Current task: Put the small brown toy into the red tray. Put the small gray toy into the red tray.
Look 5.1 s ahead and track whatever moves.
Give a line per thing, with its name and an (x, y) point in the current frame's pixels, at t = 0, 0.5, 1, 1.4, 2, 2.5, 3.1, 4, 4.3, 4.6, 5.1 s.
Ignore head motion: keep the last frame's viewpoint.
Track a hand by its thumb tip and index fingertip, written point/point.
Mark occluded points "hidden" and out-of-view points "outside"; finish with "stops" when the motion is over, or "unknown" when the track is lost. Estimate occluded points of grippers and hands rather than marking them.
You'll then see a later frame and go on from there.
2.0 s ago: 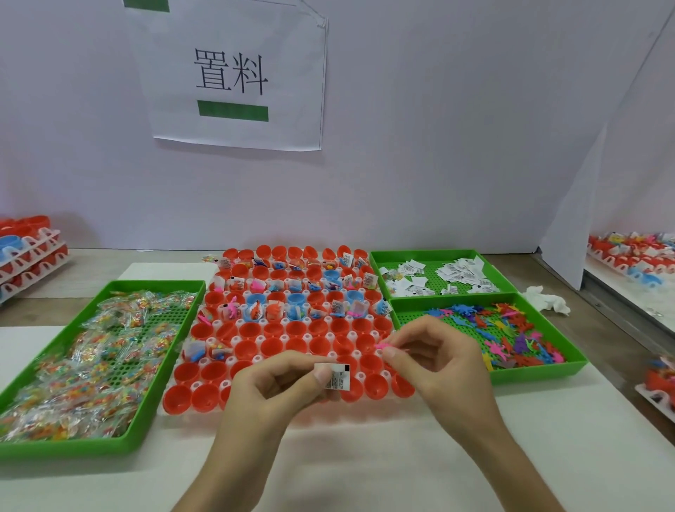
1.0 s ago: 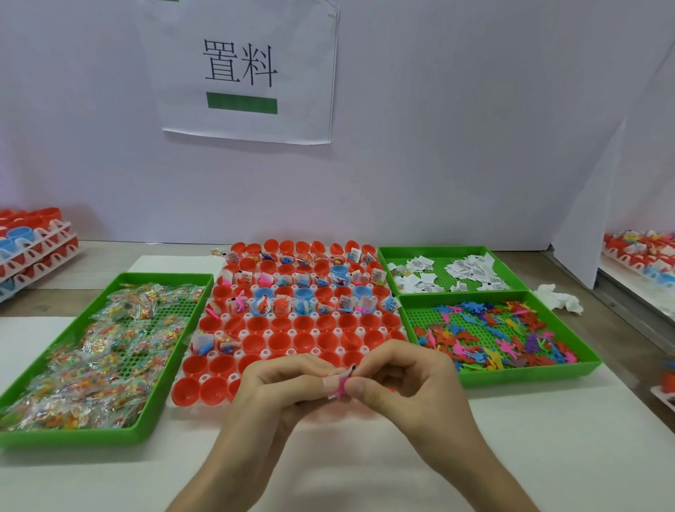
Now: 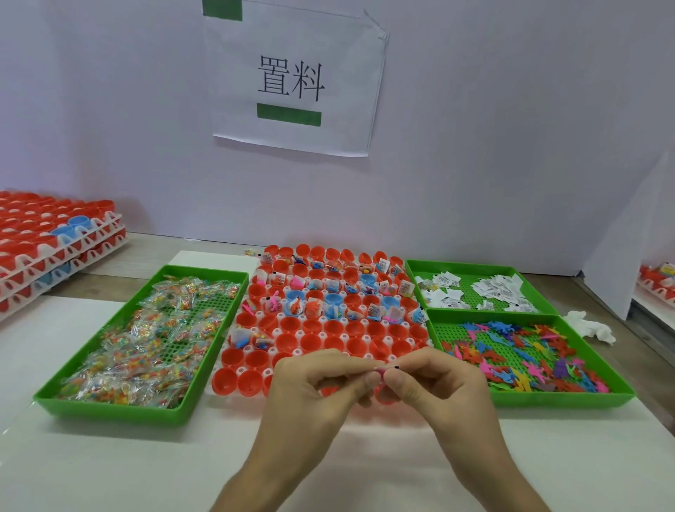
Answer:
small pink toy: (381, 374) (312, 319) (285, 337) (286, 340) stops
white printed paper slip: (386, 367) (315, 311) hidden hidden hidden (285, 337) stops
clear candy packet: hidden hidden hidden hidden hidden hidden hidden (264, 318) (329, 354) (374, 371) (383, 390)
white printed paper slip: hidden hidden hidden hidden hidden hidden hidden (455, 297) (418, 326) (392, 346) (391, 382)
left hand: (376, 373)/(385, 363) (309, 319)/(314, 310) (182, 301)/(187, 293) (159, 306)/(162, 296) (170, 307)/(175, 297) (198, 337)/(201, 330) (172, 325)/(192, 316) (261, 310)/(263, 302) (327, 348)/(333, 341) (368, 357)/(370, 353) (381, 369)/(381, 361)
right hand: (388, 380)/(385, 374) (313, 320)/(314, 319) (290, 328)/(285, 330) (293, 328)/(283, 329) (278, 326)/(279, 318) (455, 284)/(449, 284) (454, 305)/(476, 324) (444, 300)/(449, 306) (418, 329)/(415, 326) (403, 354)/(398, 342) (413, 378)/(388, 370)

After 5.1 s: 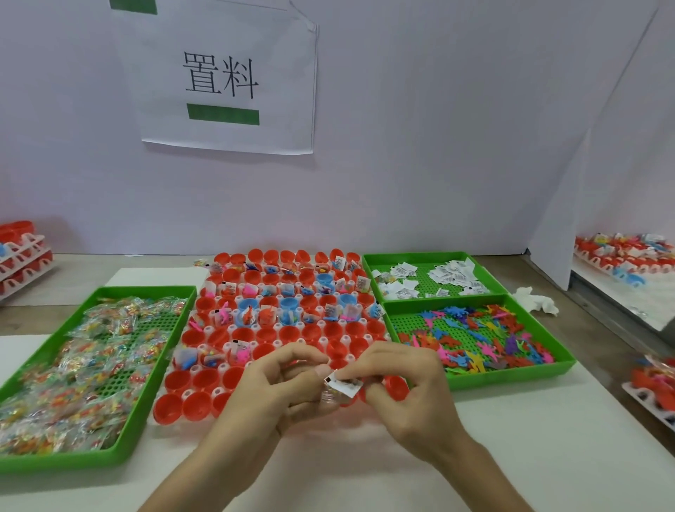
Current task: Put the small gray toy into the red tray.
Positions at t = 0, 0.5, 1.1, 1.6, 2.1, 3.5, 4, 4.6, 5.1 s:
clear candy packet: (334, 395) (341, 389) (337, 408) (357, 415) (341, 409) (327, 392) (332, 389) (334, 382) (332, 376)
white printed paper slip: (343, 385) (343, 383) (339, 404) (357, 413) (346, 406) (332, 386) (334, 386) (337, 390) (334, 383)
small magenta toy: hidden hidden hidden hidden hidden (343, 401) (342, 386) (341, 379) (338, 369)
left hand: (330, 374)/(331, 365) (351, 390)/(344, 374) (341, 418)/(341, 389) (352, 396)/(365, 401) (343, 412)/(347, 398) (337, 401)/(326, 381) (348, 403)/(338, 382) (335, 395)/(322, 375) (335, 389)/(312, 359)
right hand: (366, 377)/(339, 373) (353, 372)/(341, 362) (344, 382)/(336, 366) (427, 349)/(431, 350) (428, 346)/(434, 348) (344, 403)/(347, 381) (342, 381)/(343, 363) (343, 382)/(338, 360) (341, 377)/(345, 363)

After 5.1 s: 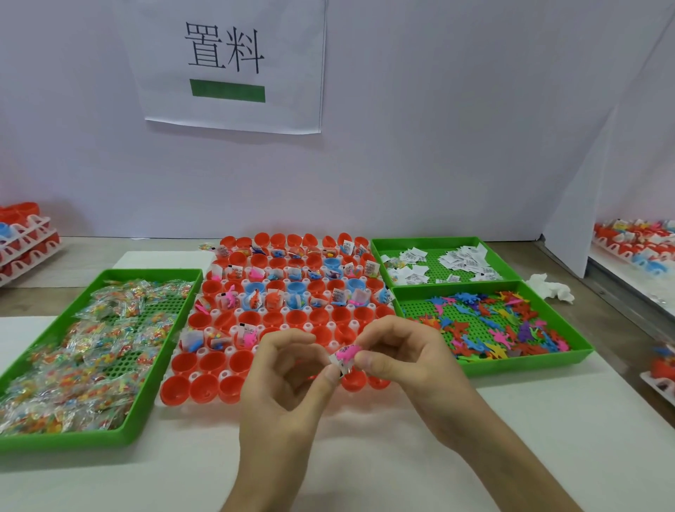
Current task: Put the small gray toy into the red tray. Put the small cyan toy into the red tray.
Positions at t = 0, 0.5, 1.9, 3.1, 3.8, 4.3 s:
clear candy packet: (341, 361) (340, 360) (342, 364) (269, 339) stops
small magenta toy: (347, 354) (346, 358) (347, 359) (270, 336) stops
left hand: (344, 374)/(320, 343) (344, 373)/(321, 349) (347, 366)/(342, 351) (202, 301)/(200, 307) (184, 298)/(178, 302) (140, 323)/(143, 307)
right hand: (351, 362)/(354, 348) (347, 368)/(353, 355) (353, 369)/(361, 357) (271, 333)/(265, 330) (259, 334)/(262, 326) (397, 256)/(390, 260)

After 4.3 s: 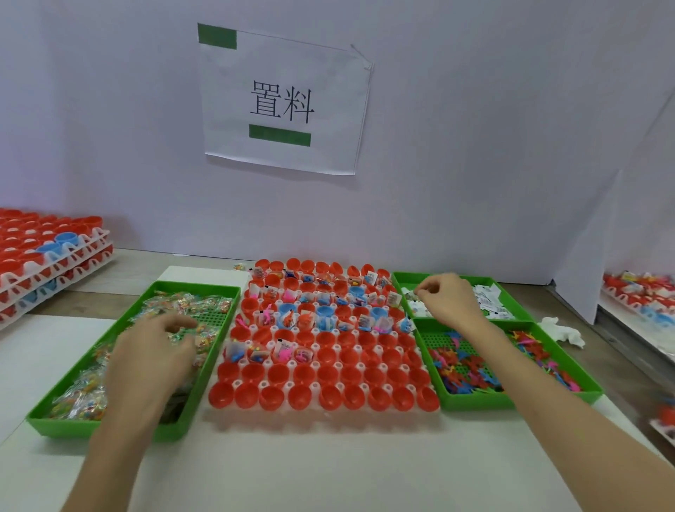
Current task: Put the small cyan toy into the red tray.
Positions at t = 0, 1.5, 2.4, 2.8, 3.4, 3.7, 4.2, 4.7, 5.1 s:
clear candy packet: hidden (173, 306) (380, 372) (377, 389) (393, 401) (392, 393) stops
white printed paper slip: hidden (436, 288) (408, 366) (406, 382) (402, 387) (396, 386) (390, 386) stops
left hand: (191, 331)/(195, 317) (183, 298)/(174, 282) (374, 367)/(387, 357) (371, 382)/(381, 372) (395, 387)/(408, 384) (393, 395)/(393, 393) (391, 394)/(406, 388) (394, 398)/(399, 390) (390, 392)/(388, 391)
right hand: (419, 289)/(412, 292) (437, 290)/(442, 286) (404, 370)/(408, 353) (401, 383)/(398, 357) (393, 393)/(389, 345) (399, 389)/(392, 352) (395, 385)/(396, 366) stops

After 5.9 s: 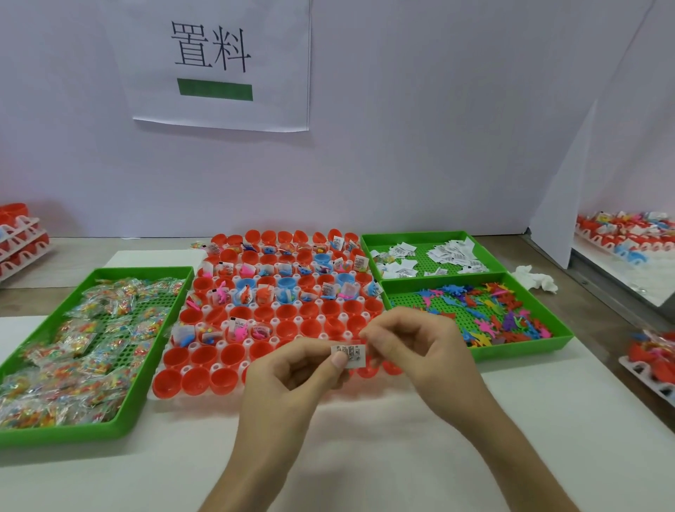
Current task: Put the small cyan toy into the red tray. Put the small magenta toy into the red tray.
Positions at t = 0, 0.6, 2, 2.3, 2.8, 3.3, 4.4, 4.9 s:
small reddish-brown toy: hidden hidden hidden hidden (459, 301) (445, 286) (351, 357) (345, 362)
left hand: (345, 359)/(354, 347) (347, 362)/(354, 356) (343, 361)/(351, 351) (341, 360)/(349, 352) (339, 355)/(348, 354) (338, 355)/(348, 353) (335, 354)/(353, 350) (333, 349)/(351, 356)
right hand: (367, 331)/(363, 338) (435, 308)/(436, 313) (449, 317)/(450, 313) (454, 312)/(454, 312) (457, 304)/(457, 303) (447, 291)/(448, 286) (354, 358)/(359, 350) (349, 362)/(356, 351)

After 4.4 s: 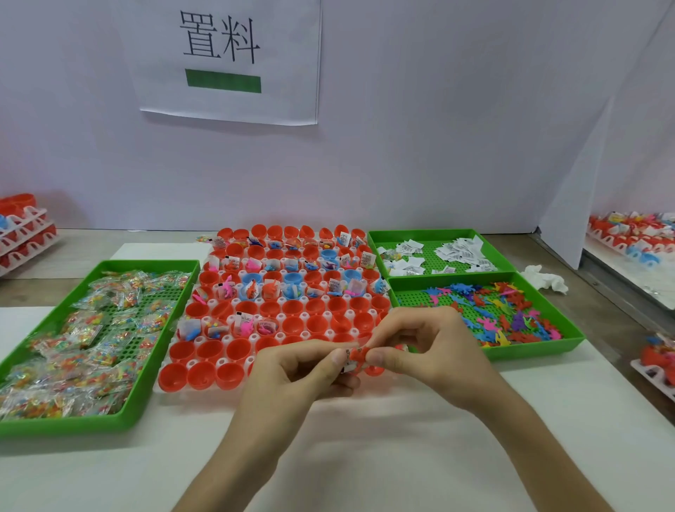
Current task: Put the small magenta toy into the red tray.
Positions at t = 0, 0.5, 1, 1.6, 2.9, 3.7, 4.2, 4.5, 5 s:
clear candy packet: (349, 365) (347, 364) (340, 344) (345, 339) hidden hidden (295, 325) stops
white printed paper slip: (348, 359) (346, 357) (341, 336) (339, 334) hidden hidden hidden hidden hidden
small reddish-brown toy: (359, 355) (352, 360) (342, 343) (349, 338) hidden hidden (295, 325) stops
left hand: (344, 352)/(361, 348) (341, 347)/(359, 354) (335, 346)/(345, 333) (338, 343)/(348, 331) (197, 309)/(212, 293) (201, 308)/(218, 293) (178, 302)/(193, 289) (154, 310)/(157, 294) (150, 331)/(144, 331)
right hand: (363, 356)/(368, 348) (357, 360)/(364, 349) (344, 346)/(342, 325) (346, 345)/(349, 338) (291, 318)/(283, 317) (285, 319)/(284, 315) (289, 309)/(291, 295) (390, 259)/(384, 263) (415, 268)/(414, 276)

